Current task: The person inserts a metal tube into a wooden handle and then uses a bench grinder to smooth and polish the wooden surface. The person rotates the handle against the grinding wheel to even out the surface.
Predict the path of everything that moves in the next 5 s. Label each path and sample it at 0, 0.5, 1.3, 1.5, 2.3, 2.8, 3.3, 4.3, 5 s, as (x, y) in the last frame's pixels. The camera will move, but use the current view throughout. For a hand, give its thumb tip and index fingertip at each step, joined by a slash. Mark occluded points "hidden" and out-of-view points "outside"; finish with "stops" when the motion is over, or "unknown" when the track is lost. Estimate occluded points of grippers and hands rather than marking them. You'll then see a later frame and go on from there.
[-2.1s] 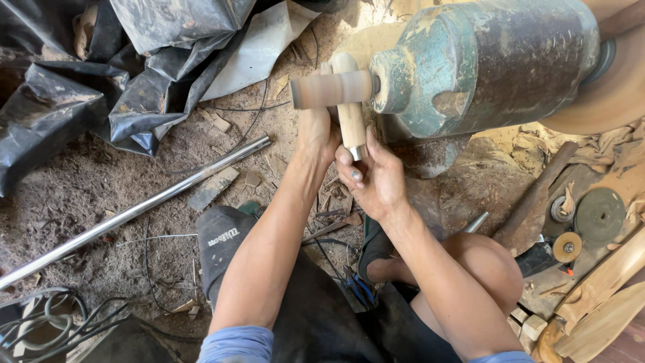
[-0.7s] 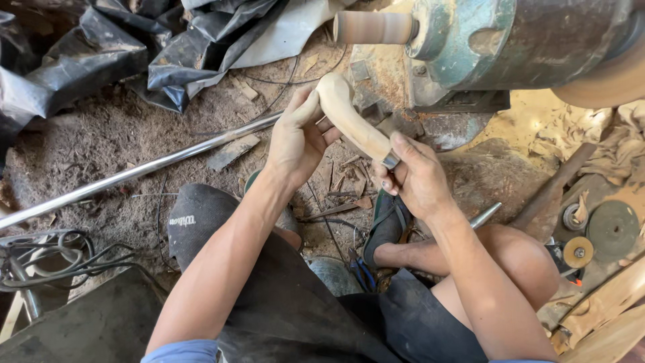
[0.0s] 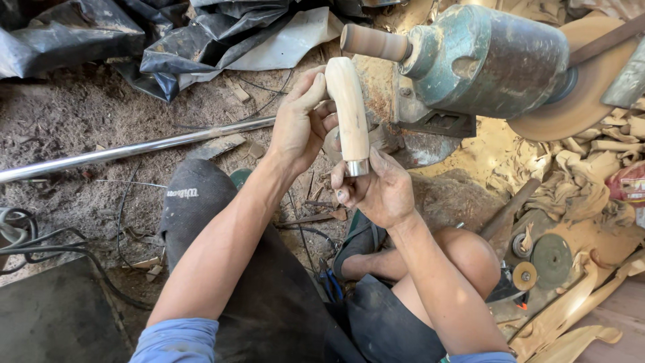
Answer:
curved wooden handle with metal ferrule: (350, 111) (351, 101) (382, 53) (382, 55) (381, 45) (379, 47) (379, 68) (378, 49) (382, 83)
left hand: (320, 75)/(338, 67) (335, 80)/(351, 80) (360, 46)/(371, 65) (360, 52)/(373, 71) (364, 36)/(384, 50) (361, 36)/(375, 45) (364, 67)/(370, 71) (360, 41)/(376, 48) (369, 69)/(377, 70)
right hand: (378, 150)/(338, 146) (378, 131)/(347, 137) (396, 102)/(380, 85) (397, 100)/(380, 94) (395, 87)/(379, 83) (395, 87)/(382, 86) (397, 108)/(377, 103) (396, 90)/(379, 86) (408, 115)/(386, 122)

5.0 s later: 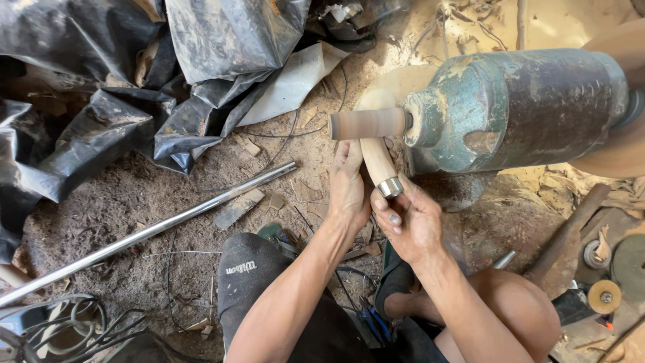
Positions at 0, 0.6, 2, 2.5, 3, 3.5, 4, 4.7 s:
curved wooden handle with metal ferrule: (373, 146) (372, 138) (369, 159) (370, 165) (376, 165) (378, 165) (360, 182) (387, 185)
left hand: (355, 137)/(366, 132) (354, 131)/(368, 123) (350, 156)/(362, 145) (357, 172)/(354, 154) (343, 166)/(342, 138) (338, 160)/(343, 143) (316, 165)/(326, 146) (342, 175)/(349, 157)
right hand: (409, 175)/(386, 186) (407, 166)/(383, 171) (398, 193)/(377, 190) (397, 198)/(369, 194) (403, 197)/(372, 195) (408, 196)/(371, 202) (391, 219)/(392, 186) (431, 193)/(436, 159)

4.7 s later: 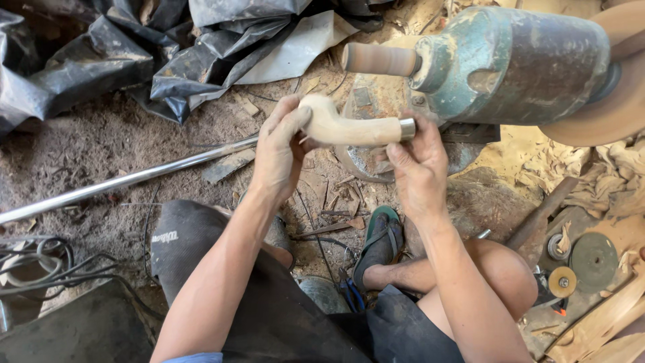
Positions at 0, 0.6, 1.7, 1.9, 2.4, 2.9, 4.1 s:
curved wooden handle with metal ferrule: (351, 131) (340, 108) (333, 100) (356, 88) (373, 65) stops
left hand: (307, 108)/(318, 98) (338, 146)/(324, 129) (326, 101)/(333, 87) (340, 102)/(349, 90) (356, 100)/(368, 96) (351, 99)/(357, 89) (354, 100)/(361, 89)
right hand: (392, 146)/(402, 114) (347, 146)/(336, 123) (322, 136)/(322, 132) (340, 133)/(338, 128) (351, 121)/(351, 118) (347, 124)/(347, 118) (349, 121)/(348, 109)

